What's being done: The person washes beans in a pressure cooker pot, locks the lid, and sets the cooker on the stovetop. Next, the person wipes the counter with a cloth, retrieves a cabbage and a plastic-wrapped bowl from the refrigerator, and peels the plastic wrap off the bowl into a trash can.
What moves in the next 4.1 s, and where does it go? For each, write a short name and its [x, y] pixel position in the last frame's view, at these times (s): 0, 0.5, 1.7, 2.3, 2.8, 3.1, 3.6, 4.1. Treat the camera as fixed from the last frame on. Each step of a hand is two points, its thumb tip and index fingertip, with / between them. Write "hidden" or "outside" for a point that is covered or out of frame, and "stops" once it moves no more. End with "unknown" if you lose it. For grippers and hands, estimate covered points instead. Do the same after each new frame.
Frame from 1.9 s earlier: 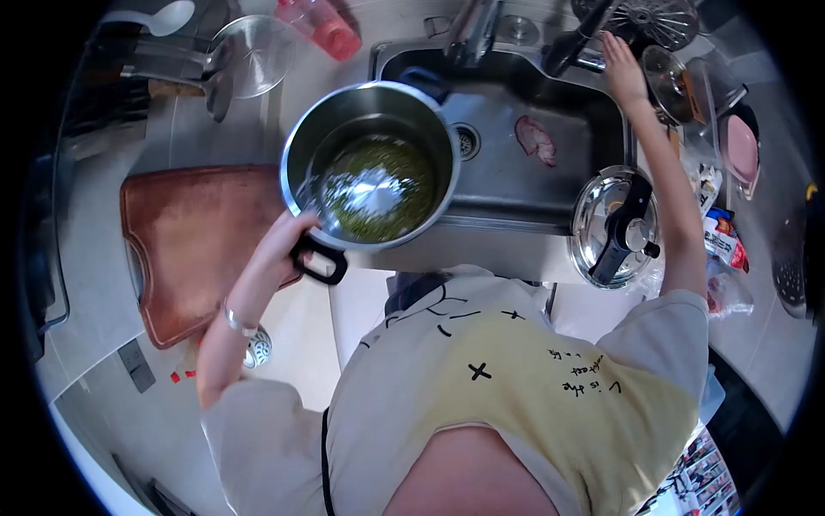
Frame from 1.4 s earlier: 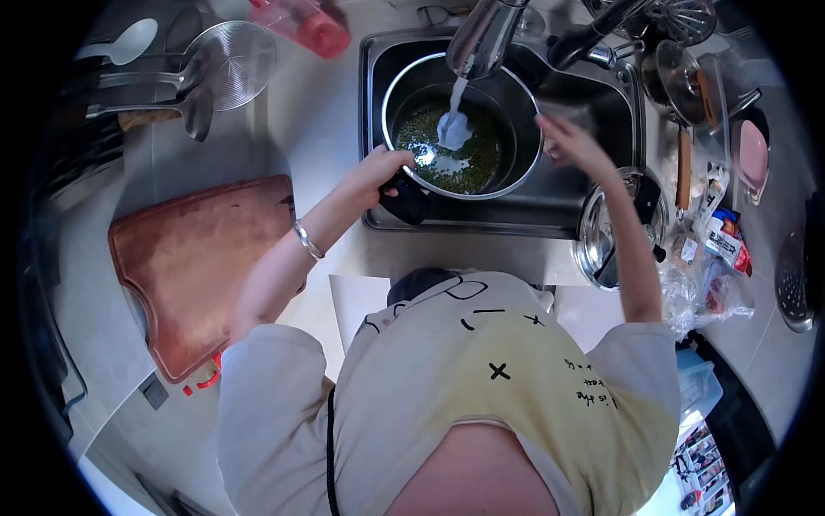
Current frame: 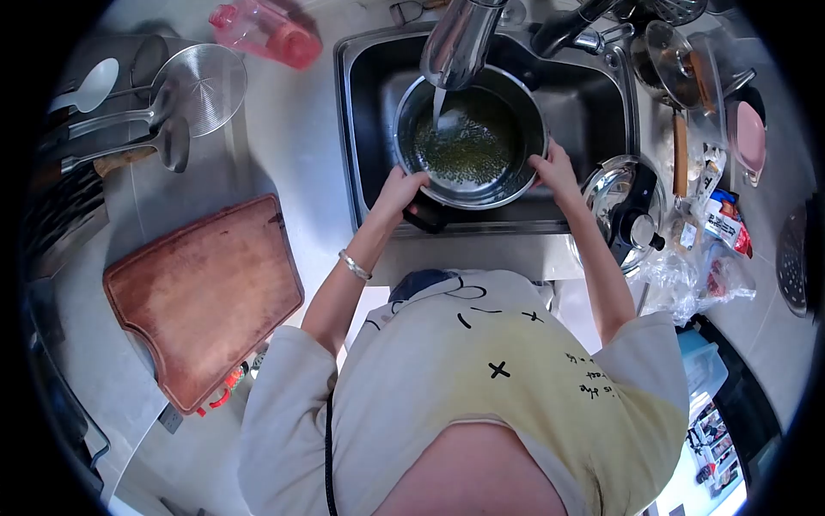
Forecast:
steel pressure cooker pot: [470, 138] [444, 132] [450, 153] [458, 159] stops
left hand: [427, 179]/[425, 173] [402, 165]/[400, 160] [409, 163]/[387, 137] [416, 167]/[396, 137] stops
right hand: [533, 158]/[531, 139] [570, 69]/[570, 83] [441, 173]/[439, 164] [428, 149]/[422, 138] [435, 200]/[443, 195] [418, 152]/[415, 143] [434, 201]/[437, 198] [431, 152]/[426, 138]

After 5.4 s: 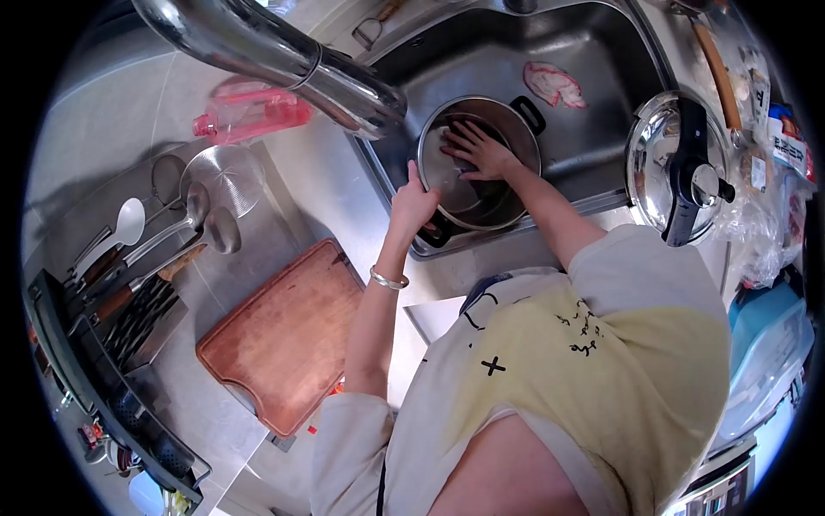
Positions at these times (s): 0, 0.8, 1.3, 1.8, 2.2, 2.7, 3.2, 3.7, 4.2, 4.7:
steel pressure cooker pot: [480, 163] [488, 161] [476, 170] [487, 135] [494, 140] [503, 122] [513, 134] [506, 136] [515, 137] [515, 139]
left hand: [435, 191]/[407, 165] [440, 188]/[416, 157] [416, 205]/[396, 164] [436, 167]/[435, 157] [447, 181]/[447, 178] [453, 173]/[450, 177] [457, 181]/[457, 185] [461, 177]/[462, 181] [472, 176]/[471, 180] [474, 177]/[477, 181]

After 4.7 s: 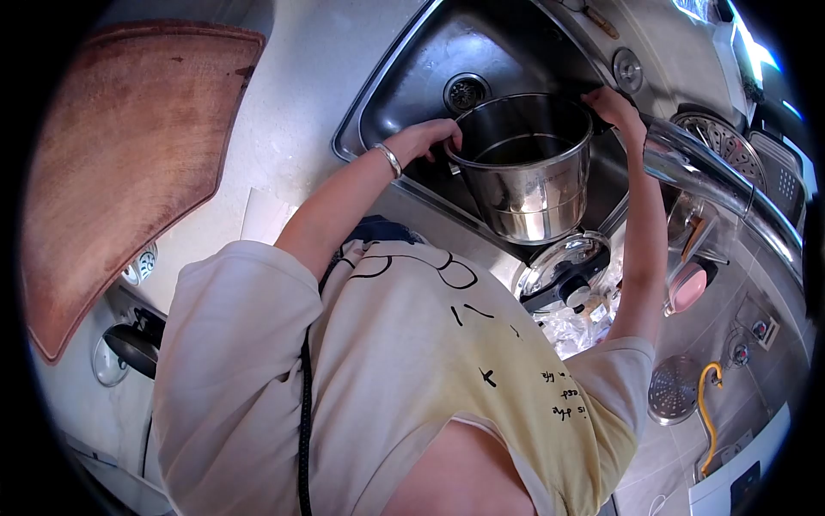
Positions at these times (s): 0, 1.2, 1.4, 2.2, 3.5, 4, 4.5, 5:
steel pressure cooker pot: [523, 163] [528, 167] [529, 168] [530, 172] [532, 176] [532, 177] [530, 148] [513, 126]
left hand: [463, 144]/[457, 147] [467, 151]/[461, 152] [468, 151]/[462, 152] [470, 157]/[462, 158] [472, 160]/[462, 159] [471, 162]/[463, 161] [467, 138]/[460, 139] [458, 121]/[453, 116]
right hand: [579, 96]/[587, 102] [582, 96]/[591, 95] [586, 93]/[596, 102] [587, 98]/[597, 104] [586, 104]/[598, 111] [586, 107]/[597, 110] [597, 107]/[601, 101] [668, 171]/[678, 171]

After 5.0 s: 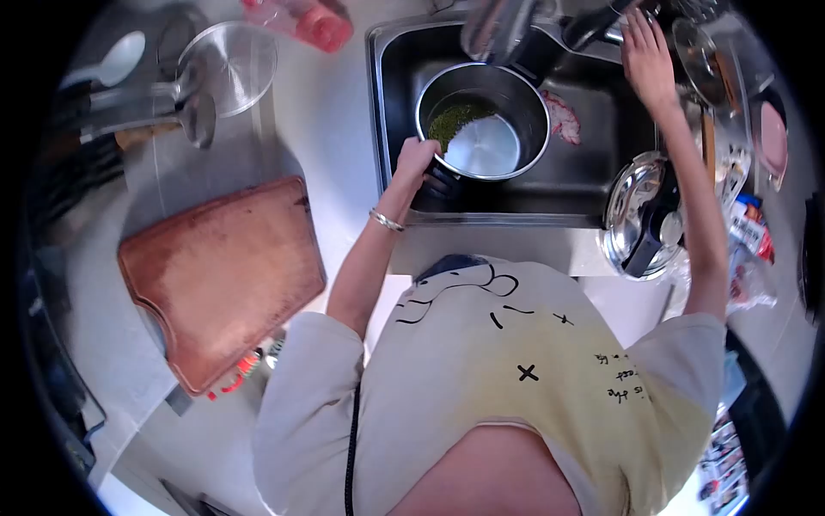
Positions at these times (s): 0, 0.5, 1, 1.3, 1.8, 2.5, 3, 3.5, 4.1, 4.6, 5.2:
steel pressure cooker pot: [483, 123] [506, 113] [523, 112] [519, 118] [520, 129] [484, 135] stops
left hand: [441, 150]/[438, 149] [455, 146]/[451, 147] [468, 138]/[464, 141] [463, 143]/[459, 143] [465, 154]/[462, 154] [441, 158]/[438, 157] [442, 173]/[414, 163] [445, 174]/[422, 164] stops
right hand: [619, 36]/[625, 27] [652, 58]/[654, 28] [588, 58]/[588, 64] [581, 62]/[586, 69] [578, 72]/[587, 78] [535, 82]/[547, 89] [541, 133]/[552, 124] [539, 159]/[540, 166] stops

